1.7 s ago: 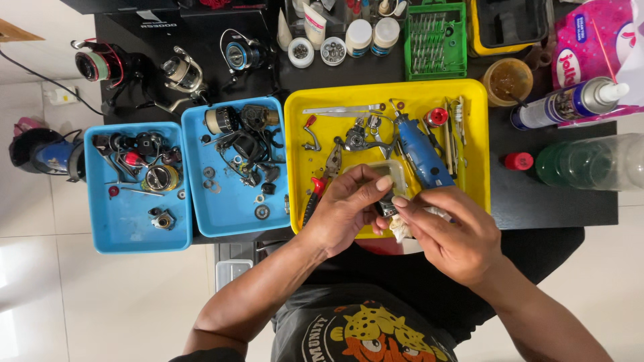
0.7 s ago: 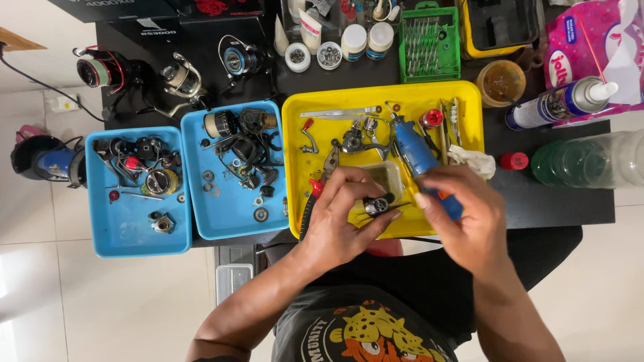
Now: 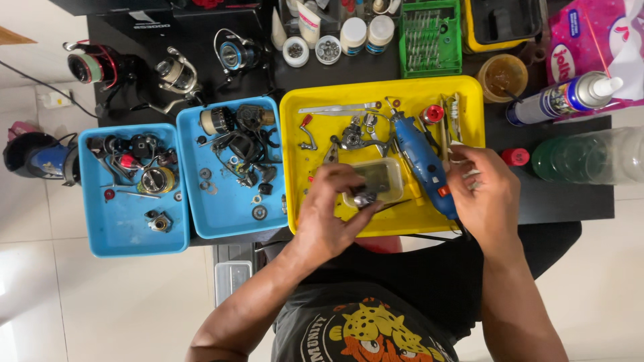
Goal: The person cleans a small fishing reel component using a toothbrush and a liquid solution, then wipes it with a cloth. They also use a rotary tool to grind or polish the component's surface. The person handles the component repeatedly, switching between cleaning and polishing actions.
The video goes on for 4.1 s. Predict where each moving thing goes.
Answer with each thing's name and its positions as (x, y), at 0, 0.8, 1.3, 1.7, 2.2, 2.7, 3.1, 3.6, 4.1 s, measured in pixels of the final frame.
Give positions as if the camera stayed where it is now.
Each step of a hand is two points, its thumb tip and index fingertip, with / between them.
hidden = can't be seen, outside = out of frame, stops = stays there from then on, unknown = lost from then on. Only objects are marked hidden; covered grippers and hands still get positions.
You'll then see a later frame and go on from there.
small black reel rotor: (362, 196) (360, 210) (417, 211) (409, 213) (360, 202) (351, 201) stops
blue rotary tool: (425, 164) (435, 152) (464, 160) (449, 162) (455, 211) (433, 233) (425, 234) stops
left hand: (378, 200)/(361, 180) (372, 216)/(367, 195) (448, 225)/(422, 201) (433, 222)/(415, 204) (371, 211)/(369, 189) (358, 206)/(353, 191) (362, 212)/(356, 193) stops
right hand: (449, 162)/(452, 149) (424, 182)/(450, 149) (455, 174)/(458, 138) (438, 176)/(443, 136) (447, 238)/(450, 192) (430, 256)/(436, 206) (423, 256)/(430, 204) stops

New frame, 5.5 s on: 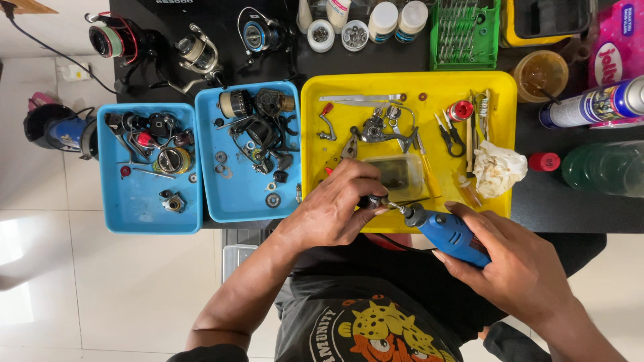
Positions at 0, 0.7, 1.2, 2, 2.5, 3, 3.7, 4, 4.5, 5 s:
blue rotary tool: (451, 236) (449, 238) (449, 239) (450, 239) (449, 239) (480, 239) (451, 243) stops
left hand: (383, 210)/(382, 191) (383, 210)/(382, 190) (382, 210)/(381, 191) (382, 210)/(380, 191) (380, 211)/(380, 191) (358, 202)/(375, 191) (378, 210)/(380, 179) stops
right hand: (443, 258)/(454, 205) (441, 257)/(452, 208) (440, 258)/(451, 208) (440, 258)/(452, 206) (441, 258)/(451, 209) (462, 260)/(479, 207) (438, 263)/(448, 212) stops

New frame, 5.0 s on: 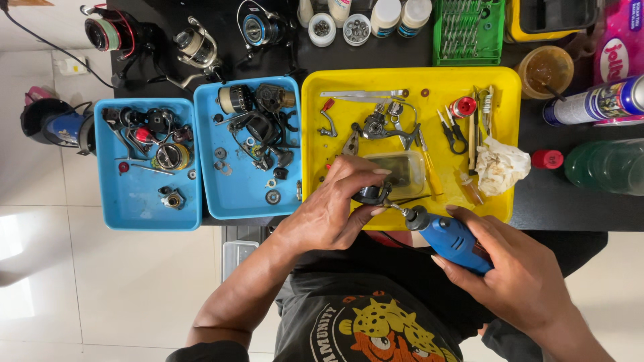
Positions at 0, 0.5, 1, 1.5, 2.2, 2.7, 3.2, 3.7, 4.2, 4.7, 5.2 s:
small black reel rotor: (371, 193) (371, 193) (370, 193) (370, 193) (370, 193) (365, 188) (368, 194) (370, 166) (384, 172) (377, 169) (377, 171)
blue rotary tool: (453, 241) (453, 240) (453, 240) (452, 239) (452, 239) (461, 240) (471, 242) (459, 237) (458, 234) (451, 233) (450, 234)
left hand: (380, 207)/(382, 176) (379, 208)/(382, 175) (378, 207)/(382, 174) (378, 208)/(381, 175) (379, 207)/(382, 173) (371, 205)/(369, 167) (365, 213)/(374, 163) (348, 155)/(376, 164) (370, 169)/(384, 156) (374, 175)/(380, 159) (377, 179)/(380, 162)
right hand: (441, 261)/(451, 209) (441, 260)/(452, 208) (440, 261)/(452, 209) (440, 259)/(452, 209) (441, 261)/(452, 210) (446, 262)/(458, 212) (454, 263)/(470, 211) (443, 255)/(456, 209) (443, 254)/(458, 207) (437, 252)/(453, 204) (437, 253)/(450, 204)

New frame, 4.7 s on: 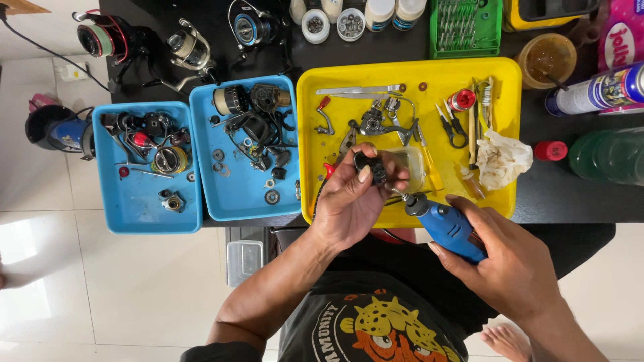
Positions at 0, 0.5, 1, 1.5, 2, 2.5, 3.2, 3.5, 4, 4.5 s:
blue rotary tool: (450, 230) (449, 231) (449, 231) (448, 230) (445, 226) (440, 219) stops
left hand: (367, 174)/(373, 158) (370, 178)/(373, 160) (370, 178)/(373, 161) (367, 178)/(373, 161) (365, 174)/(369, 159) (360, 166)/(365, 153) (357, 164)/(365, 152) (352, 155)/(366, 149) stops
right hand: (436, 250)/(451, 200) (435, 250)/(448, 201) (434, 250)/(448, 203) (434, 249)/(447, 201) (434, 246)/(445, 199) (429, 241)/(440, 192) stops

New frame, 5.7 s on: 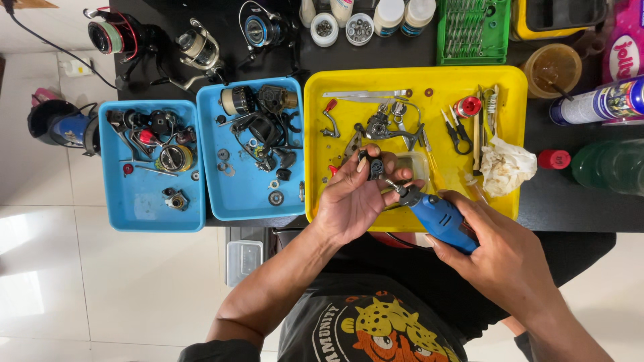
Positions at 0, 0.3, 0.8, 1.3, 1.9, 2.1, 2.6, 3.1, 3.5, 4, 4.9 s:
small black reel rotor: (372, 166) (372, 166) (372, 164) (374, 165) (372, 165) (370, 163) (451, 249) (484, 284) (381, 191) (383, 195) (361, 177)
blue rotary tool: (443, 221) (442, 222) (445, 221) (445, 221) (442, 220) (453, 220) (493, 184) (480, 185) (462, 195) (454, 172) (457, 185)
left hand: (367, 165)/(375, 156) (366, 167)/(374, 157) (361, 159)/(373, 154) (366, 161)/(378, 154) (366, 162)/(377, 155) (361, 158)/(373, 154) (465, 279)/(468, 245) (495, 297)/(508, 275) (378, 202)/(379, 159) (394, 208)/(379, 163) (367, 192)/(347, 143)
right hand: (434, 243)/(444, 197) (434, 243)/(444, 197) (433, 243)/(443, 198) (434, 242)/(444, 196) (433, 241)/(442, 196) (436, 243)/(446, 201) (502, 165)/(491, 140) (477, 172)/(469, 147) (446, 196)/(473, 160) (442, 179)/(471, 142) (445, 185)/(471, 153)

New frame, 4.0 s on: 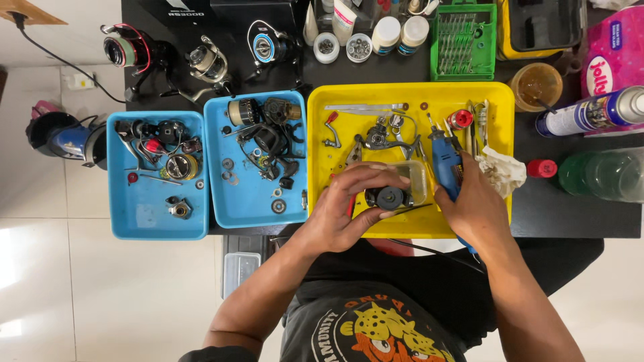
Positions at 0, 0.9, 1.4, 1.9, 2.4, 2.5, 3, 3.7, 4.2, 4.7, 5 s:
small black reel rotor: (386, 198) (365, 182) (365, 182) (362, 181) (381, 185) (387, 187) (424, 187) (427, 118) stops
blue rotary tool: (450, 181) (453, 193) (457, 199) (456, 196) stops
left hand: (396, 211)/(383, 168) (369, 198)/(351, 151) (368, 197)/(352, 153) (365, 195)/(347, 152) (382, 199)/(368, 153) (390, 200)/(377, 154) (389, 213)/(375, 170) (322, 190)/(321, 173) (334, 168)/(336, 157) (322, 177)/(327, 162) (330, 183)/(333, 172)
right hand: (439, 188)/(464, 153) (441, 193)/(465, 163) (439, 203)/(473, 172) (443, 209)/(478, 174) (427, 203)/(440, 175) (413, 208)/(419, 179) (435, 200)/(440, 183) (439, 129)/(447, 111) (406, 148)/(408, 137) (405, 144)/(407, 132) (417, 154)/(420, 138)

